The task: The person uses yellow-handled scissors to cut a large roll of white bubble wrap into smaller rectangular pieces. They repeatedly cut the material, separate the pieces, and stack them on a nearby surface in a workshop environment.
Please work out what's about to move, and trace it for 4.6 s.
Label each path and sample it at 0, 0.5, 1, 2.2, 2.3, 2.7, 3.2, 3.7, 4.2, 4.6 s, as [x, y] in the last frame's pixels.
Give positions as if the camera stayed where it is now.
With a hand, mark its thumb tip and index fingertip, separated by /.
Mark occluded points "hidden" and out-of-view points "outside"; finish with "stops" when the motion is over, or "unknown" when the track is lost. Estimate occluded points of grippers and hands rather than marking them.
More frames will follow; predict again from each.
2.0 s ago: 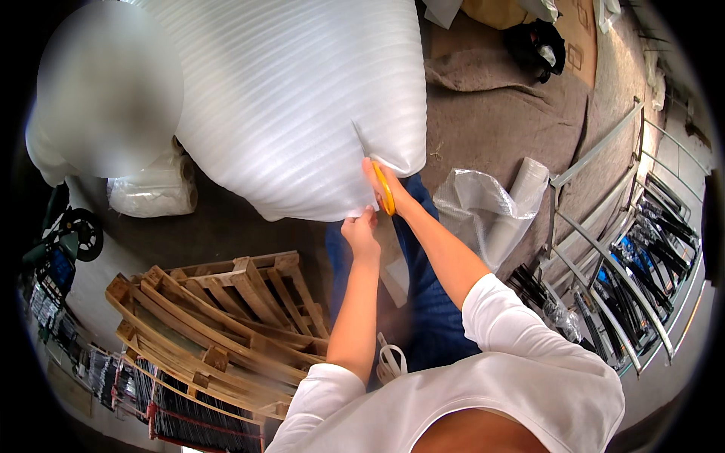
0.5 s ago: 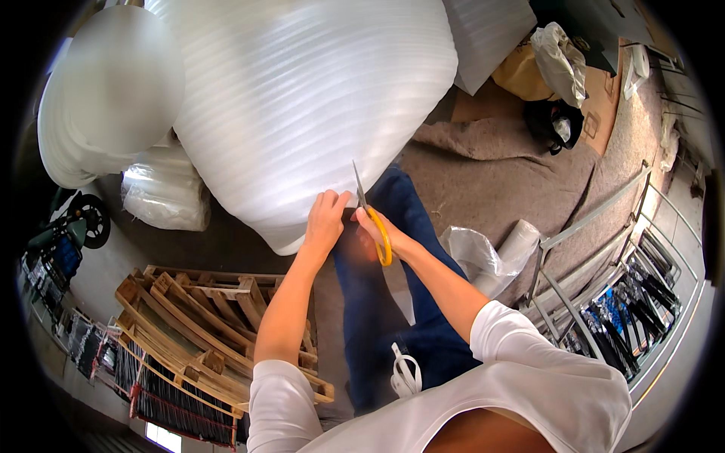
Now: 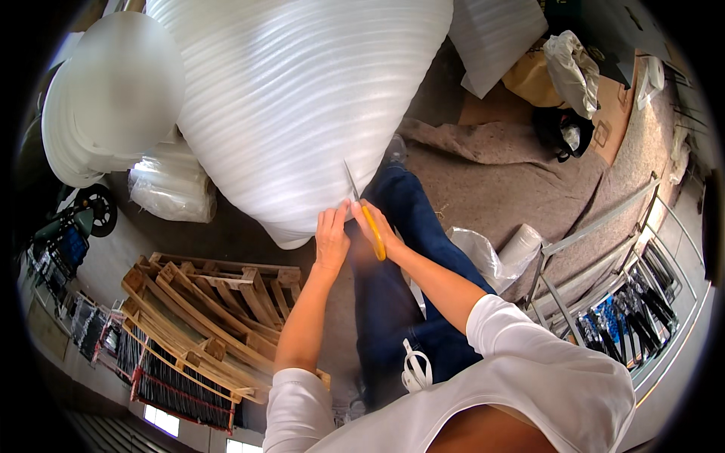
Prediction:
yellow-handled scissors: [364, 213] [364, 207] [357, 171] [312, 40] [311, 37] [310, 37] [313, 3] outside outside hidden
large white foam wrap sheet: [294, 108] [298, 110] [294, 103] [289, 7] outside outside outside outside outside outside
left hand: [338, 222]/[347, 202] [336, 226]/[349, 200] [341, 236]/[355, 212] [315, 77]/[276, 30] [312, 69]/[271, 26] [278, 37]/[284, 6] [279, 48]/[288, 16] [278, 73]/[287, 36] [275, 100]/[280, 64] outside
right hand: [354, 204]/[359, 212] [354, 201]/[358, 210] [348, 157]/[349, 178] [299, 43]/[305, 45] [299, 41]/[305, 44] [286, 24]/[295, 50] outside/[298, 15] outside unknown

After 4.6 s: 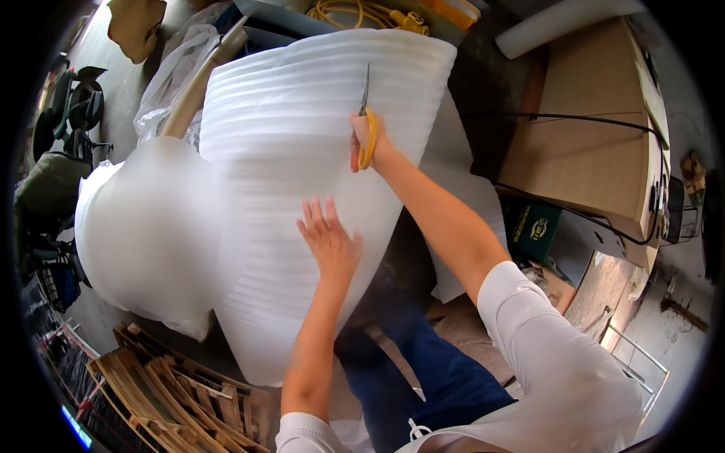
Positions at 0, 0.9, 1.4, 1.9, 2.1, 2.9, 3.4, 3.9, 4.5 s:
yellow-handled scissors: [366, 121] [353, 157] [344, 132] [348, 88] [351, 72] [324, 205] [350, 299] [337, 373] [340, 385]
large white foam wrap sheet: [312, 181] [306, 185] [294, 187] [283, 188] [278, 195] [258, 244] [271, 259] [279, 290] [300, 301]
left hand: [354, 233]/[329, 200] [296, 162]/[307, 137] [302, 163]/[311, 140] [305, 177]/[312, 154] [303, 186]/[311, 164] [273, 199]/[259, 179] [315, 382]/[312, 382] [287, 377]/[295, 375] [315, 399]/[319, 391]
right hand: [353, 115]/[352, 124] [344, 174]/[336, 151] [329, 116]/[332, 134] [332, 71]/[333, 93] [333, 53]/[339, 79] [299, 222]/[309, 211] [345, 302]/[345, 295] [336, 383]/[334, 375] [331, 379]/[328, 377]

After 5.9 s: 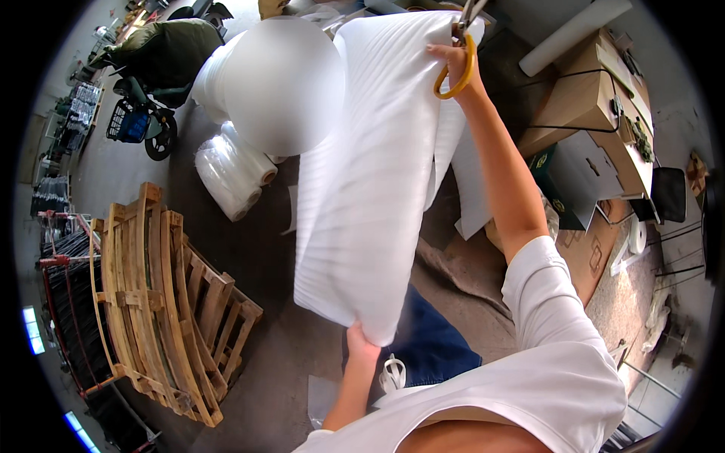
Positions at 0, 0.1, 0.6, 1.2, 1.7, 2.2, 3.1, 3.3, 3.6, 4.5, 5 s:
yellow-handled scissors: [460, 48] [445, 71] [452, 313] [468, 326] [429, 328] [452, 332] [362, 326] [359, 324] [360, 320] [370, 252] [371, 216]
large white foam wrap sheet: [374, 176] [364, 178] [378, 214] [383, 234] [370, 234] [385, 246] [365, 242] [362, 242] [360, 243] [354, 214] [356, 188]
left hand: [358, 312]/[366, 302] [343, 308]/[353, 298] [373, 297]/[388, 292] [367, 308]/[370, 308] [374, 307]/[376, 306] [352, 304]/[354, 304] [359, 306]/[357, 308] [358, 307]/[356, 309] [356, 307]/[355, 309] [348, 323]/[347, 323] [352, 319]/[345, 322]
right hand: [430, 50]/[432, 39] [436, 80]/[442, 69] [444, 302]/[440, 304] [461, 311]/[471, 315] [432, 312]/[426, 316] [438, 328]/[448, 325] [355, 329]/[357, 325] [353, 321]/[357, 323] [352, 315]/[355, 318] [367, 242]/[364, 254] [367, 206]/[367, 222]

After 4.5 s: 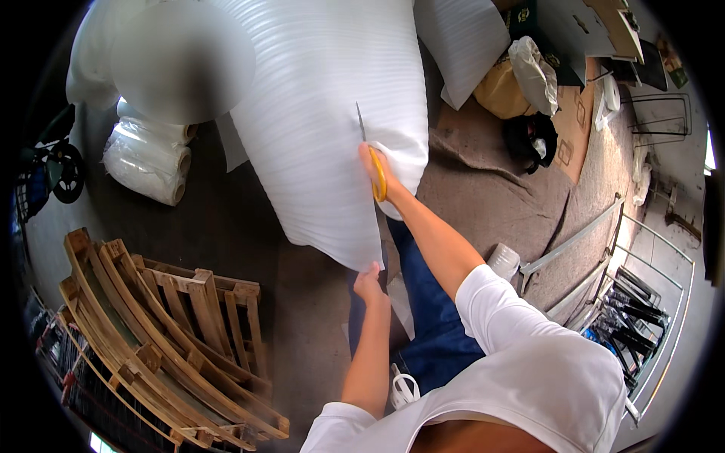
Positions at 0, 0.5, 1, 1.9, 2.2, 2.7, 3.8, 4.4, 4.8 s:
yellow-handled scissors: [370, 156] [354, 105] [362, 98] [378, 143] [385, 142] [373, 146] [335, 99] [326, 32] [314, 22]
large white foam wrap sheet: [323, 113] [307, 86] [319, 55] [308, 67] [299, 87] [298, 89] [292, 50] [282, 28] [269, 17]
left hand: [375, 262]/[374, 262] [377, 255]/[368, 262] [353, 117]/[323, 83] [319, 119]/[328, 100] [327, 119]/[334, 135] [311, 116]/[317, 119] [318, 102]/[323, 106] [324, 121]/[327, 126] [313, 126]/[318, 130]
right hand: [361, 144]/[360, 162] [342, 93]/[350, 115] [345, 89]/[358, 108] [372, 149]/[367, 147] [376, 147]/[373, 145] [365, 150]/[362, 150] [324, 90]/[329, 107] [316, 19]/[321, 43] [303, 12]/[310, 33]

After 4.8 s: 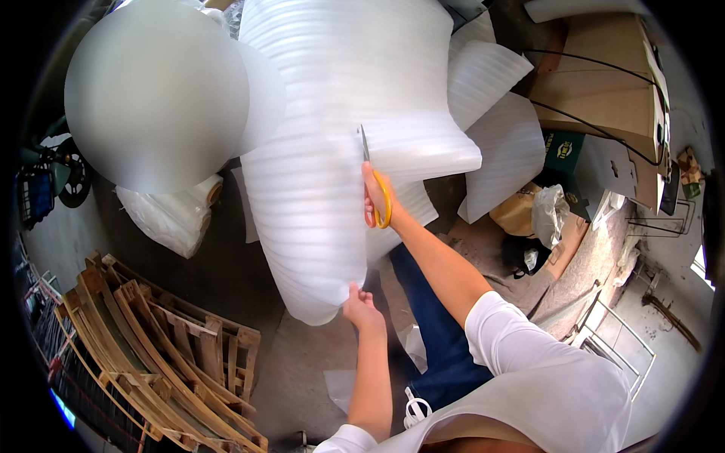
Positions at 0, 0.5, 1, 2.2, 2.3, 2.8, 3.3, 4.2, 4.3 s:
yellow-handled scissors: [374, 179] [381, 165] [405, 208] [375, 229] [377, 225] [356, 213] [355, 182] [370, 97] [369, 86]
large white foam wrap sheet: [323, 136] [340, 119] [340, 119] [333, 116] [331, 113] [336, 114] [340, 111] [331, 74] [329, 68]
left hand: [351, 284]/[355, 288] [353, 226]/[329, 201] [324, 163]/[332, 147] [308, 197]/[307, 201] [307, 205]/[307, 208] [319, 223]/[320, 222] [328, 220]/[332, 218] [333, 227]/[334, 225] [333, 227]/[334, 224]
right hand: [365, 163]/[366, 188] [371, 151]/[372, 179] [396, 213]/[393, 210] [374, 214]/[366, 240] [375, 211]/[365, 239] [351, 195]/[339, 222] [351, 162]/[342, 190] [370, 70]/[347, 103] [369, 61]/[347, 93]

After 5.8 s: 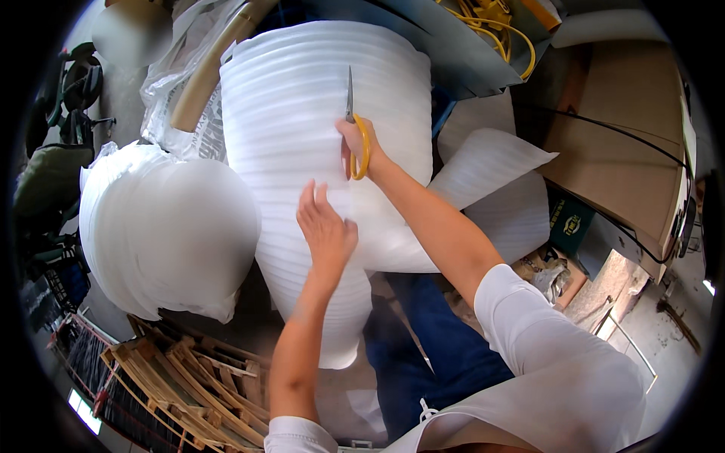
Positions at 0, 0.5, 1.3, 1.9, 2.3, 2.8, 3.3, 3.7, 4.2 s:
yellow-handled scissors: [353, 127] [342, 135] [351, 92] [355, 62] [363, 56] [434, 232] [431, 309] [529, 374] [660, 239]
large white foam wrap sheet: [317, 170] [323, 162] [301, 159] [266, 165] [242, 182] [265, 216] [318, 284] stops
white foam wrap strip: hidden hidden hidden [385, 174] [369, 168] [372, 160] [387, 180] [501, 337] [626, 328]
left hand: [343, 218]/[325, 183] [299, 149]/[312, 119] [308, 160]/[324, 127] [304, 169]/[312, 138] [286, 183]/[288, 153] [309, 227]/[308, 214] [396, 277]/[390, 264] [504, 396]/[503, 373] [639, 315]/[645, 278]
right hand: [340, 124]/[341, 134] [328, 131]/[328, 142] [346, 62]/[340, 99] [340, 33]/[347, 65] [351, 22]/[353, 52] [422, 222]/[424, 233] [423, 301]/[420, 307] [533, 367]/[537, 358] [658, 243]/[660, 245]

